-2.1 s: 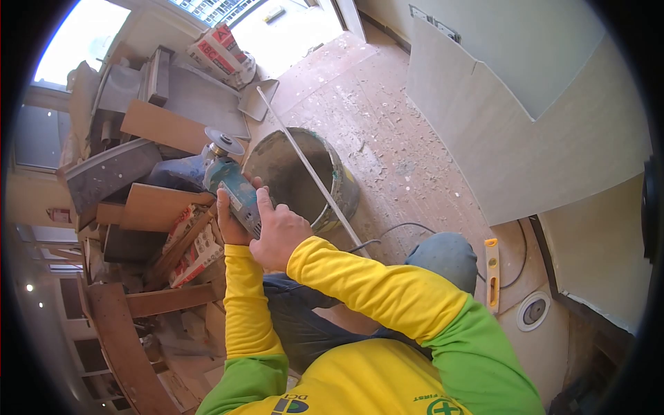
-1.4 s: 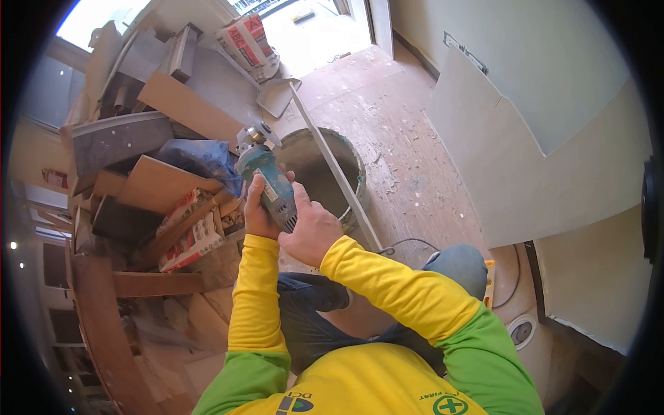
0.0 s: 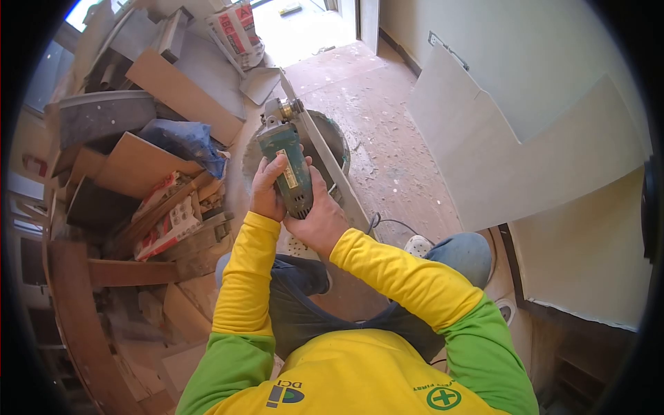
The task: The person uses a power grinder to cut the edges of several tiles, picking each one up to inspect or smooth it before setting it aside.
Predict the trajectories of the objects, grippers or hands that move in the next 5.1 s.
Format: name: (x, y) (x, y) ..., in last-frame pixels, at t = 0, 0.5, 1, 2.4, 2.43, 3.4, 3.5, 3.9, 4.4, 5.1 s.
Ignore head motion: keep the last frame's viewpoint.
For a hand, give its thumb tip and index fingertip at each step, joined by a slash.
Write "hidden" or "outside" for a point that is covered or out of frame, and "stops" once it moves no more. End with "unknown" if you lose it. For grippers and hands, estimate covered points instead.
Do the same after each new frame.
teal angle grinder: (285, 158) (312, 135) (365, 126) hidden hidden hidden (397, 178) (397, 187) stops
long narrow beige tile strip: (326, 158) (326, 158) (326, 158) (326, 158) (326, 158) (320, 153) (325, 153) (337, 158) (265, 125) (181, 260)
left hand: (280, 154)/(291, 140) (292, 158)/(302, 123) (381, 197)/(356, 149) (376, 193)/(363, 160) (373, 195)/(361, 162) (344, 158)/(318, 159) (349, 157)/(322, 160) (347, 149)/(345, 158) (260, 134)/(276, 118) (220, 312)/(198, 303)
right hand: (288, 214)/(315, 159) (322, 195)/(331, 144) (359, 150)/(364, 137) (423, 208)/(430, 201) (423, 210)/(431, 202) (405, 211)/(414, 195) (400, 205)/(414, 186) (418, 186)/(429, 169) (478, 180)/(482, 163) (475, 189)/(485, 176)

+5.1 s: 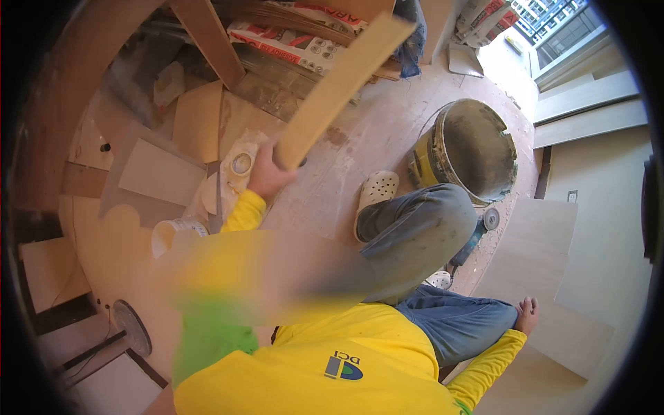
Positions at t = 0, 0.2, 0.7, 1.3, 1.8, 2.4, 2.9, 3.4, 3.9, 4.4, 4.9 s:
long narrow beige tile strip: (340, 88) (317, 175) (264, 174) (262, 137) (263, 142) (273, 163) stops
left hand: (299, 169)/(281, 134) (298, 233)/(279, 208) (271, 221)/(250, 211) (281, 173)/(259, 173) (287, 186)/(265, 179) (362, 233)/(378, 230) unknown
right hand: (530, 295)/(533, 294) (530, 292)/(533, 291) (530, 293)/(533, 293) (529, 297)/(532, 297) (529, 291)/(532, 290) (516, 284)/(518, 277) (535, 262)/(531, 257) (537, 262)/(530, 257) (536, 264)/(529, 258) (536, 261)/(529, 256) (553, 273)/(548, 263)

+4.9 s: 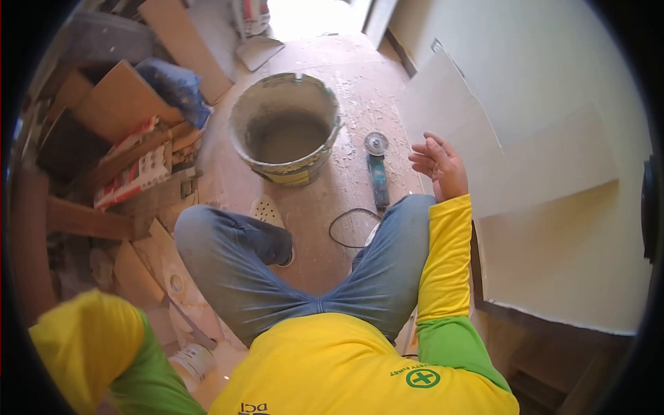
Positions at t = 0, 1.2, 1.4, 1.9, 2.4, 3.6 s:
teal angle grinder: (378, 171) (432, 228) (462, 276) (458, 293) (459, 290) hidden
right hand: (438, 137)/(429, 132) (428, 244)/(440, 233) (454, 291)/(464, 286) (440, 302)/(456, 302) (441, 290)/(458, 287) (321, 131)/(325, 132)

